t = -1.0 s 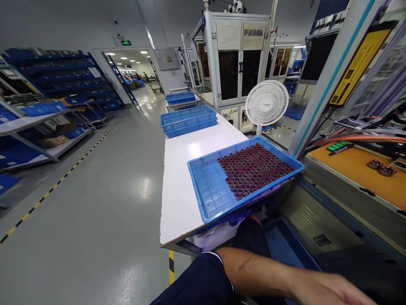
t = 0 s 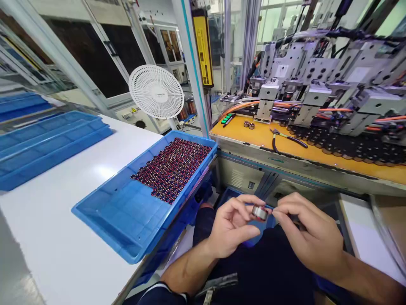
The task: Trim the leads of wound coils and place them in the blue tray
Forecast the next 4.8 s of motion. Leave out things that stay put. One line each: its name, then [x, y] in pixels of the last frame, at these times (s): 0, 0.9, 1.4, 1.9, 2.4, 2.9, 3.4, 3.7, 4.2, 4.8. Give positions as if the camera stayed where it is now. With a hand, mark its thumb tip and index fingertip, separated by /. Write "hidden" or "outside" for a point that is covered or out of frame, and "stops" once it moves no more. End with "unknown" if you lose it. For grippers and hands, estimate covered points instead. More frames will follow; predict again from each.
red wire-wound coil: [259, 213] [262, 214] [259, 206] [267, 207] [262, 207] [258, 208] [263, 213] [255, 204] [241, 197] [248, 197]
green and black cutting pliers: [282, 138] [282, 138] [282, 138] [282, 138] [282, 138] [282, 138] [282, 138] [282, 138] [278, 144] [273, 232]
left hand: [258, 231]/[248, 219] [262, 227]/[254, 210] [260, 220]/[259, 205] [256, 207]/[255, 192] [264, 218]/[267, 201] [260, 217]/[265, 207] [262, 222]/[269, 214] [253, 215]/[258, 207] [241, 207]/[244, 199] [247, 207]/[251, 200]
right hand: [277, 209]/[277, 215] [275, 211]/[277, 215] [263, 213]/[259, 218] [269, 205]/[273, 203] [268, 223]/[271, 217] [296, 206]/[298, 208] [274, 218]/[278, 229] [278, 141]/[284, 139] [275, 158]/[281, 144] [279, 259]/[270, 220]

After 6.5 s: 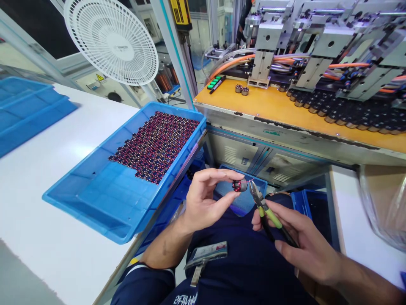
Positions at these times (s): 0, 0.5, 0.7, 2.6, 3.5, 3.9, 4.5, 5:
red wire-wound coil: [240, 186] [239, 186] [238, 186] [124, 169] hidden hidden hidden hidden
copper wire-wound coil: [239, 88] [239, 88] [239, 88] [239, 88] [244, 94] [215, 93] [232, 182] [250, 198]
green and black cutting pliers: [266, 213] [265, 213] [265, 213] [267, 96] [264, 99] [267, 97] [271, 102] [271, 102]
left hand: [236, 197]/[226, 178] [236, 197]/[228, 177] [236, 198]/[228, 176] [130, 172]/[124, 159] [247, 100]/[246, 80] [225, 100]/[212, 75] [235, 191]/[219, 149] [244, 209]/[243, 172]
right hand: [276, 240]/[259, 202] [273, 237]/[260, 201] [272, 235]/[259, 200] [265, 104]/[273, 100] [262, 104]/[267, 103] [263, 100]/[270, 102] [259, 197]/[250, 190] [256, 207]/[263, 202]

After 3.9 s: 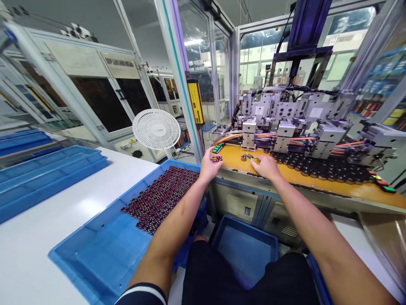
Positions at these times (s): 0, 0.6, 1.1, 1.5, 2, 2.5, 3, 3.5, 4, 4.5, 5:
copper wire-wound coil: [217, 158] [226, 226] [241, 242] [234, 239] [238, 241] [243, 247] [248, 257] [244, 254] [245, 254] [243, 254] [242, 249]
left hand: [224, 162]/[215, 148] [230, 236]/[217, 202] [239, 255]/[232, 217] [239, 254]/[226, 214] [239, 257]/[240, 234] [243, 263]/[245, 237] [246, 272]/[253, 248] [243, 270]/[247, 243] [244, 271]/[249, 245] [247, 278]/[248, 241] [247, 273]/[249, 245]
right hand: [251, 160]/[256, 160] [248, 240]/[241, 234] [246, 249]/[252, 246] [251, 245]/[253, 247] [254, 243]/[254, 249] [254, 248]/[264, 260] [256, 251]/[258, 247] [250, 238]/[256, 246] [251, 248]/[256, 262] [252, 252]/[258, 268] [259, 264]/[261, 265]

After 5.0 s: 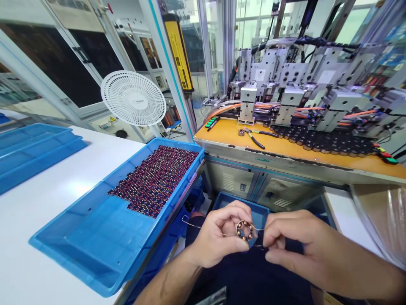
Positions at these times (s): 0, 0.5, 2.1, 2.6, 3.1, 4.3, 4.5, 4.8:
copper wire-wound coil: [244, 230] [248, 234] hidden hidden [236, 225] [256, 220] [254, 214] [249, 211]
right hand: [264, 244]/[266, 245] [263, 238]/[259, 237] unknown

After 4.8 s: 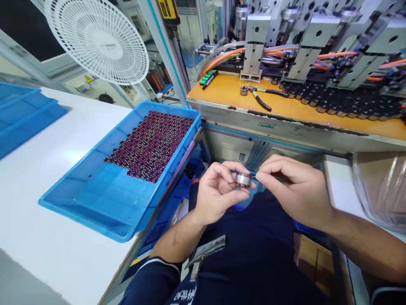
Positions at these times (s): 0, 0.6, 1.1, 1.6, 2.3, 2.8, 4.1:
copper wire-wound coil: [243, 180] [245, 177] [255, 172] [248, 173] [242, 183] [230, 181] [222, 171]
green and black cutting pliers: [261, 95] [261, 95] [261, 95] [261, 95] [261, 95] [261, 95] [250, 200]
left hand: [248, 196]/[234, 181] [245, 191]/[241, 178] [231, 166]/[228, 150] [251, 185]/[256, 166] [243, 190]/[250, 179] [229, 192]/[233, 183] [223, 180]/[225, 173]
right hand: [258, 175]/[260, 182] [249, 189]/[252, 194] [255, 174]/[262, 168] [253, 189]/[259, 179] [278, 184]/[269, 170] [252, 107]/[259, 93] [254, 222]/[241, 187]

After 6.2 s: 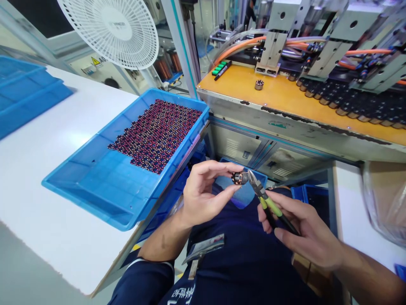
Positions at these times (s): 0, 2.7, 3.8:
copper wire-wound coil: [259, 85] [259, 85] [236, 181]
green and black cutting pliers: [268, 205] [290, 94] [290, 94]
left hand: [238, 191]/[228, 169] [234, 93]/[230, 78] [239, 193]/[232, 162]

